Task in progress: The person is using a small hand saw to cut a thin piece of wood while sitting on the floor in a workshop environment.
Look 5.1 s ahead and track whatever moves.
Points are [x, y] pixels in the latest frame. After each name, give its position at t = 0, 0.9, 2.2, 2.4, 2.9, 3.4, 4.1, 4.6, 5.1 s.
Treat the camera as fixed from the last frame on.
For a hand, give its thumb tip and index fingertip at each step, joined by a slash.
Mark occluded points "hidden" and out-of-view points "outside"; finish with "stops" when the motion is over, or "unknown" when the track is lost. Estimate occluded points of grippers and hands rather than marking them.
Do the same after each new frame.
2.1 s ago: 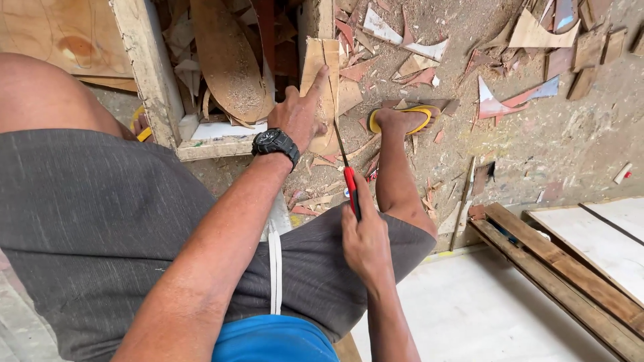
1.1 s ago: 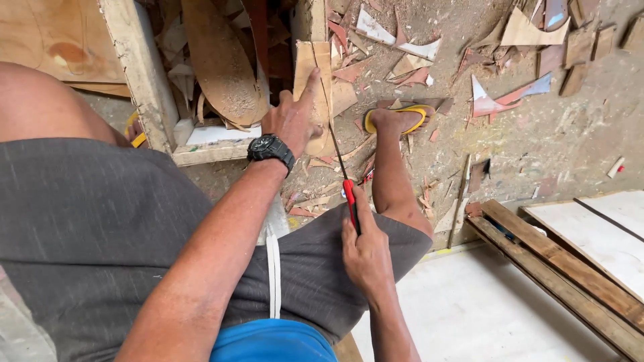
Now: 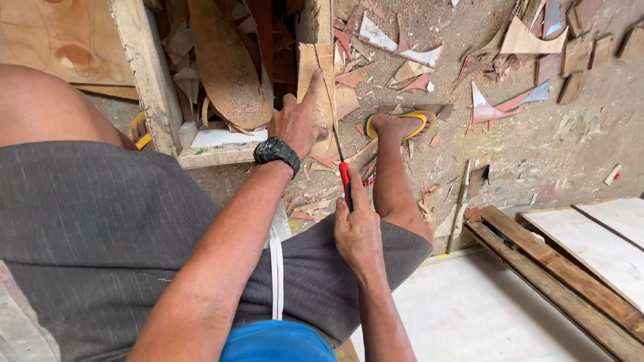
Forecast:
small hand saw with red and black handle: [344, 169] [336, 139] [332, 137] [333, 128] [353, 181] [338, 146] [341, 152] [346, 179] [337, 131]
right hand: [344, 203]/[352, 165] [330, 170]/[336, 137] [332, 172]/[336, 134] [329, 156]/[335, 127] [352, 214]/[361, 180] [336, 178]/[347, 144] [339, 185]/[347, 150] [346, 210]/[355, 172] [335, 165]/[341, 131]

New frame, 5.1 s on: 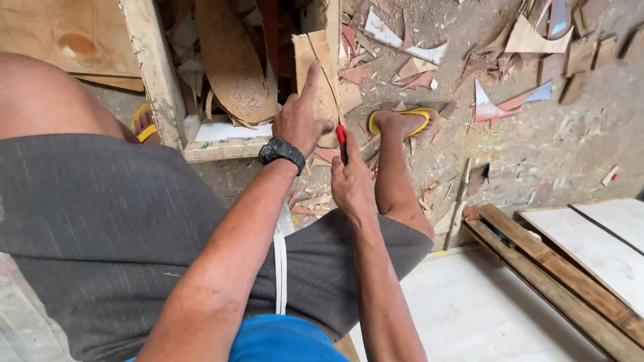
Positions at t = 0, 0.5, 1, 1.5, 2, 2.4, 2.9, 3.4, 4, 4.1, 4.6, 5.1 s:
small hand saw with red and black handle: [340, 132] [347, 171] [341, 145] [342, 145] [338, 136] [342, 138] [344, 141] [341, 138] [339, 130] [336, 138] stops
left hand: [327, 129]/[312, 64] [326, 127]/[312, 64] [333, 131]/[317, 68] [331, 129]/[306, 64] [329, 122]/[307, 108] [329, 122]/[312, 118] [326, 117]/[311, 113] [327, 120]/[315, 116] stops
right hand: [338, 167]/[344, 132] [344, 201]/[354, 165] [335, 172]/[342, 138] [336, 175]/[342, 143] [334, 167]/[342, 135] [338, 166]/[344, 134] [337, 170]/[344, 138] [339, 168]/[347, 136] [333, 157]/[342, 125] [332, 163]/[339, 131] [333, 171]/[342, 138] [334, 175]/[343, 143]

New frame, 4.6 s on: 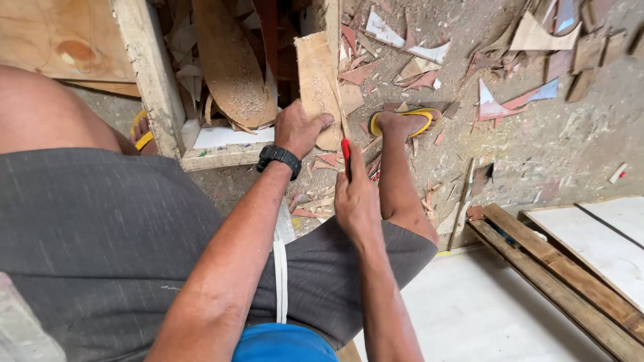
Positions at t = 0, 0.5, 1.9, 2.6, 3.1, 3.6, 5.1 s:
small hand saw with red and black handle: [345, 146] [346, 142] [347, 136] [338, 140] [355, 180] [343, 139] [349, 139]
left hand: [332, 122]/[317, 120] [334, 122]/[321, 119] [336, 123]/[320, 121] [329, 111]/[316, 107] [330, 116]/[316, 114] stops
right hand: [339, 175]/[348, 142] [340, 179]/[349, 147] [341, 169]/[350, 138] [336, 159]/[346, 129] [348, 214]/[358, 176] [338, 171]/[348, 137] [341, 163]/[350, 131]

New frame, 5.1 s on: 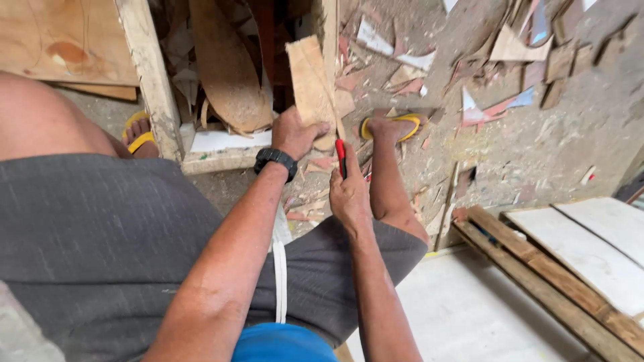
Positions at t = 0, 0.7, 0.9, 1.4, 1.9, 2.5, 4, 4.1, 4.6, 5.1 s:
small hand saw with red and black handle: [340, 147] [338, 148] [345, 169] [338, 151] [343, 167] [338, 159] [338, 146] [332, 149] [338, 150] [344, 157]
right hand: [333, 171]/[341, 139] [333, 175]/[345, 142] [340, 199]/[350, 163] [332, 172]/[345, 142] [335, 196]/[342, 163] [329, 180]/[340, 151] [329, 174]/[339, 150] [331, 167]/[341, 142] [333, 178]/[341, 150] [336, 186]/[344, 159]

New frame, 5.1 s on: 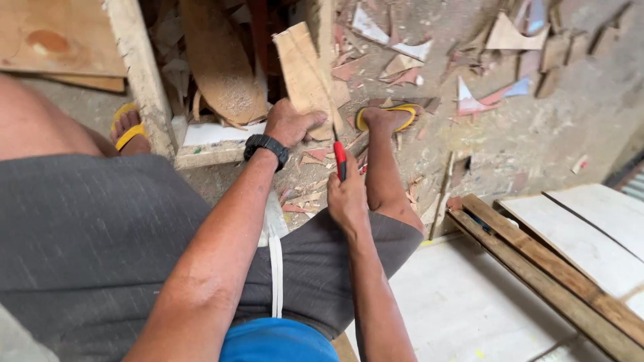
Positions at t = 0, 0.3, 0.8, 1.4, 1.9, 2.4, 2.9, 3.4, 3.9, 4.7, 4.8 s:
small hand saw with red and black handle: [338, 150] [336, 151] [332, 152] [335, 152] [330, 155] [326, 143] [332, 158] [331, 147] [336, 177] [331, 150] [332, 150]
right hand: [330, 179]/[338, 152] [330, 179]/[338, 153] [329, 178]/[337, 151] [332, 184]/[341, 154] [327, 179]/[337, 152] [320, 162]/[334, 138] [327, 182]/[338, 152] [325, 177]/[338, 147] [330, 212]/[340, 177] [327, 174]/[337, 145] [328, 178]/[337, 149]

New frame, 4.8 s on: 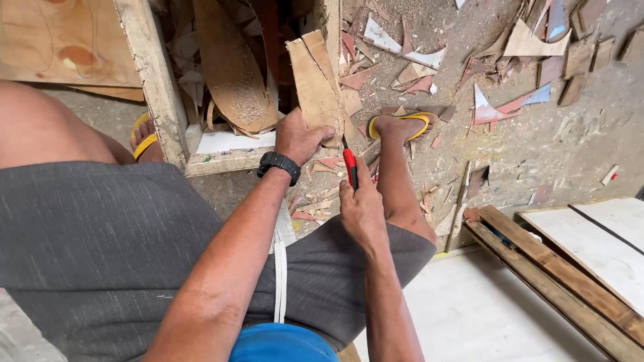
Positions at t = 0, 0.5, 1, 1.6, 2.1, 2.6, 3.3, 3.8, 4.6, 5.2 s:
small hand saw with red and black handle: [348, 156] [349, 156] [343, 160] [346, 162] [343, 149] [343, 175] [344, 163] [332, 168] [341, 165] [385, 159]
thin tapered plywood piece: [318, 87] [318, 87] [314, 92] [313, 85] [314, 85] [311, 84] [308, 78] [299, 86] [291, 76] [318, 137]
left hand: [333, 135]/[319, 126] [334, 131]/[320, 123] [331, 134]/[320, 126] [330, 131]/[320, 123] [326, 131]/[314, 125] [323, 128]/[313, 121] [319, 127]/[305, 118] [314, 129]/[300, 120] [307, 111]/[291, 102] [332, 178]/[329, 159]
right hand: [343, 183]/[353, 154] [345, 181]/[354, 154] [339, 181]/[347, 156] [342, 187]/[351, 161] [334, 174]/[346, 149] [337, 200]/[348, 173] [334, 194]/[341, 165] [331, 190]/[338, 163] [334, 184]/[341, 162] [368, 185]/[366, 169]

